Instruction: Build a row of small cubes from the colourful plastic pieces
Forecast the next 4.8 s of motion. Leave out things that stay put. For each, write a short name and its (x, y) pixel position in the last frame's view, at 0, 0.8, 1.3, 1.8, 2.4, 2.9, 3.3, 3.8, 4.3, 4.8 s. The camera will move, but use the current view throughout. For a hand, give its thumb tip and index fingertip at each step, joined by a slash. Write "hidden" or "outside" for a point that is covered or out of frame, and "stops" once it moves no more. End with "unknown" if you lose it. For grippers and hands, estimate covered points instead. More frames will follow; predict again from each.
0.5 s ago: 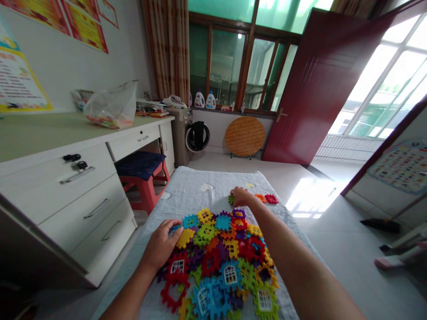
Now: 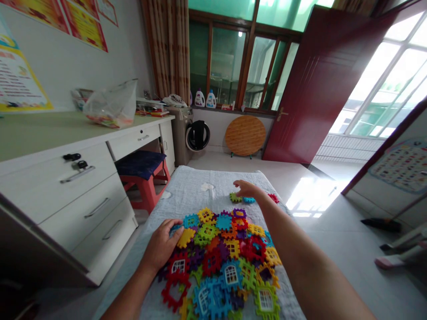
blue piece with white window: (231, 274) (231, 274) (231, 274) (231, 274) (231, 274) (231, 274) (231, 274) (235, 275) (224, 254) (216, 266)
left hand: (182, 227)/(182, 224) (183, 227)/(183, 223) (186, 229)/(189, 225) (184, 227)/(186, 224) (187, 230)/(188, 225) outside/(223, 272) (221, 318)/(233, 280) (217, 289)/(230, 275) (224, 242)/(222, 231) (197, 230)/(202, 217)
right hand: (238, 196)/(233, 187) (235, 202)/(231, 190) (210, 219)/(201, 213) (213, 246)/(204, 230) (223, 222)/(219, 213) (247, 235)/(242, 228) (258, 233)/(252, 229) stops

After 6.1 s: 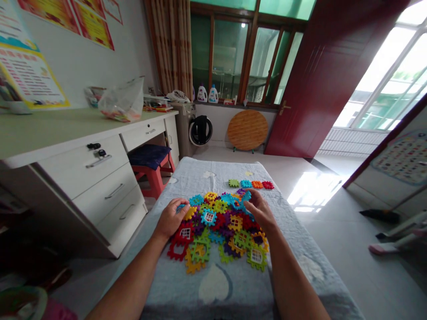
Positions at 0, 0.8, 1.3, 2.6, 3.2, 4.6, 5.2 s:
small blue plastic piece: (228, 199) (228, 199) (228, 199) (228, 199) (228, 199) (221, 207) (226, 202)
right hand: (246, 203)/(246, 191) (230, 214)/(231, 199) (248, 201)/(245, 195) (253, 197)/(251, 192) (251, 203)/(247, 195) (225, 214)/(219, 201) (228, 211)/(223, 195)

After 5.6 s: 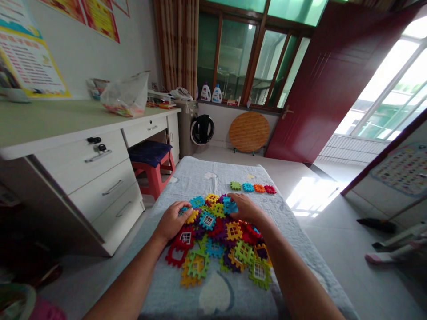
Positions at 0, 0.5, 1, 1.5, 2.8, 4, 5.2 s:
small blue plastic piece: (230, 206) (227, 206) (230, 203) (243, 195) (246, 186) (244, 186) (248, 186)
right hand: (232, 215)/(226, 198) (227, 215)/(223, 198) (233, 212)/(228, 192) (244, 202)/(241, 187) (250, 190)/(244, 178) (249, 193)/(241, 178) (260, 176)/(262, 169)

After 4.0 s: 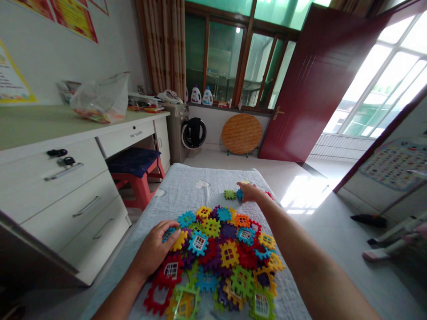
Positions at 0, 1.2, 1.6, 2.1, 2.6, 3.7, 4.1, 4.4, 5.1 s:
right hand: (245, 202)/(236, 185) (256, 184)/(258, 175) (259, 205)/(255, 200) (244, 203)/(236, 184) (248, 199)/(239, 181) (268, 199)/(262, 187) (270, 201)/(264, 195) (271, 201)/(264, 196) (268, 201)/(261, 191)

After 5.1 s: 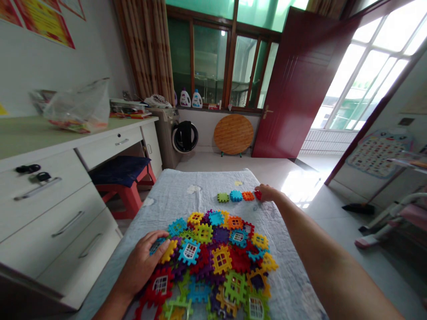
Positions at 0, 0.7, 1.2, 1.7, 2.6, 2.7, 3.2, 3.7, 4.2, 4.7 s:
right hand: (260, 200)/(254, 191) (250, 203)/(245, 194) (239, 202)/(231, 193) (238, 202)/(231, 193) (239, 201)/(231, 192) (239, 202)/(231, 193) (239, 204)/(232, 193) (226, 205)/(219, 194) (205, 210)/(201, 200) (198, 234)/(191, 225)

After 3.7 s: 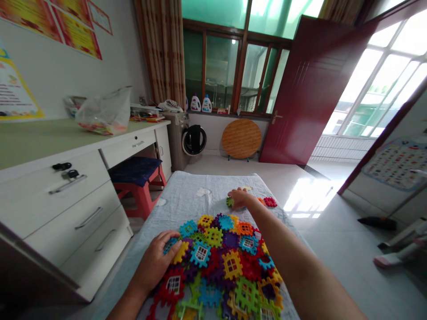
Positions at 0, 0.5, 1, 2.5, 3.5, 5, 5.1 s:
small blue plastic piece: (188, 228) (188, 228) (188, 228) (186, 218) (184, 222) hidden (189, 218)
blue piece with white window: (171, 244) (171, 244) (171, 244) (171, 244) (165, 233) hidden hidden
left hand: (180, 241)/(180, 237) (182, 242)/(185, 237) (178, 238)/(182, 234) (187, 216)/(189, 206) (158, 232)/(168, 223) unknown
right hand: (235, 209)/(228, 199) (215, 214)/(211, 203) (209, 238)/(202, 228) (271, 227)/(268, 222) stops

